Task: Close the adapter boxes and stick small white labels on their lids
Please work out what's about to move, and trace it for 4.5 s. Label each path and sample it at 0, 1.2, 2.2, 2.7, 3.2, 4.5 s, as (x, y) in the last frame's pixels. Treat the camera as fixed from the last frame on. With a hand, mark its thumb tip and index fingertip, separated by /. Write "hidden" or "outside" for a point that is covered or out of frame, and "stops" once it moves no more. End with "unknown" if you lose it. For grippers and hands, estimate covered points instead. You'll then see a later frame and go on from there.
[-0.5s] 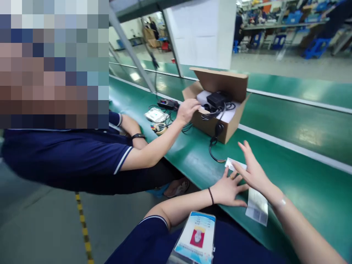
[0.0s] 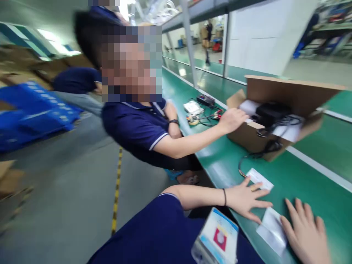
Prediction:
narrow strip of white labels: (260, 180) (260, 180) (278, 205) (278, 206) (285, 208) (317, 223)
wide glossy label sheet: (273, 230) (302, 243) (307, 251) (304, 255) (298, 255) (298, 255)
left hand: (263, 226)/(274, 206) (275, 240)/(284, 221) (264, 201)/(272, 195) (265, 201)/(273, 194) (272, 205)/(274, 194) (312, 216)/(304, 217)
right hand: (283, 220)/(289, 200) (301, 248)/(312, 231) outside/(320, 249) outside/(304, 249) (281, 224)/(283, 207) (316, 219)/(313, 216)

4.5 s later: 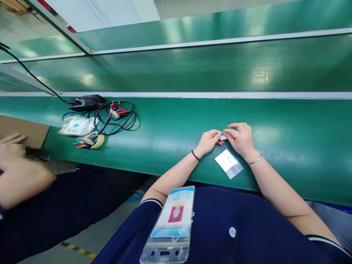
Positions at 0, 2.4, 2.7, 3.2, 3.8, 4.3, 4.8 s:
narrow strip of white labels: (223, 136) (225, 132) (227, 130) (225, 128) (218, 135) (213, 138) (213, 138)
wide glossy label sheet: (229, 164) (229, 164) (229, 164) (229, 164) (229, 164) (236, 169) (233, 163)
left hand: (224, 132)/(223, 135) (215, 132)/(221, 130) (217, 129)/(219, 123) (218, 133)/(216, 122) (209, 131)/(213, 124) (237, 177)/(239, 165) (230, 182)/(229, 178)
right hand: (226, 132)/(225, 132) (227, 131)/(238, 120) (228, 133)/(236, 123) (230, 133)/(242, 118) (227, 136)/(238, 117) (230, 131)/(242, 115) (230, 130)/(241, 115)

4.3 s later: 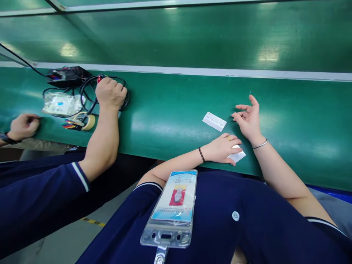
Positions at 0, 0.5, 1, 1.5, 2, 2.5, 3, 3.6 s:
wide glossy label sheet: (237, 154) (233, 148) (227, 147) (226, 142) (227, 143) (227, 146) (228, 147) (225, 150)
small white sticker label: (250, 93) (248, 94) (246, 96) (244, 97) (243, 98) (241, 98) (241, 99) (222, 116)
left hand: (237, 162)/(239, 151) (229, 166)/(229, 162) (217, 165)/(215, 156) (219, 164)/(221, 153) (219, 164)/(220, 153) (219, 166)/(217, 153) (219, 164)/(218, 153) (213, 161)/(212, 161)
right hand: (233, 115)/(248, 97) (233, 114)/(246, 97) (231, 117)/(244, 99) (230, 118)/(243, 100) (230, 119)/(241, 100) (229, 120)/(240, 100) (229, 119)/(240, 101) (220, 139)/(224, 118)

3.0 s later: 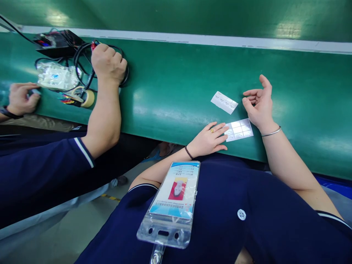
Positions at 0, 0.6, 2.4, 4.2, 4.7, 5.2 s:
black power adapter with cable: hidden hidden hidden (332, 171) (311, 164) (311, 164)
small white sticker label: (261, 73) (239, 92) hidden outside outside hidden
left hand: (227, 149)/(226, 138) (221, 145)/(222, 144) outside unknown
right hand: (242, 99)/(259, 77) (233, 120)/(239, 95) unknown

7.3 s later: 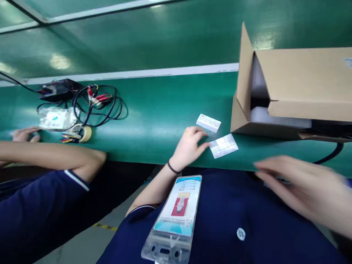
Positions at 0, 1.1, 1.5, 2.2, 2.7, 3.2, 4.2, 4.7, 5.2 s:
brown cardboard box with foam inserts: (297, 95) (297, 95) (297, 95) (297, 95) (338, 96) (340, 96) outside outside outside
small white sticker label: hidden hidden hidden hidden outside outside outside outside (350, 76)
left hand: (208, 142)/(206, 133) (225, 153)/(224, 149) (227, 147)/(226, 147) (316, 155)/(308, 158) (330, 156)/(320, 152) (333, 161)/(330, 153) (342, 160)/(333, 150) (338, 159)/(330, 149) (338, 160)/(333, 149)

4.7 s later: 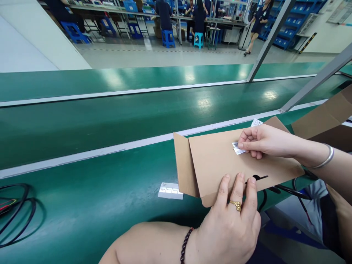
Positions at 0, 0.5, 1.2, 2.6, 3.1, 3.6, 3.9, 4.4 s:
narrow strip of white labels: (170, 191) (170, 191) (170, 191) (166, 190) (186, 186) (193, 192) (194, 190) (175, 197)
wide glossy label sheet: hidden hidden hidden outside (172, 233) (177, 240) (181, 238) (176, 216)
brown cardboard box with foam inserts: (238, 161) (238, 161) (238, 164) (248, 173) (182, 159) (135, 149) (11, 195) (16, 192)
black power adapter with cable: hidden hidden hidden (250, 138) (43, 144) stops
left hand: (254, 215)/(250, 202) (254, 216)/(251, 202) (250, 223)/(248, 215) (179, 255)/(163, 244) (177, 213)/(176, 215) (181, 224)/(180, 226) (183, 222)/(182, 222) (158, 207)/(159, 210)
right hand: (236, 149)/(242, 148) (238, 150)/(242, 149) (280, 145)/(273, 128) (261, 175)/(268, 143) unknown

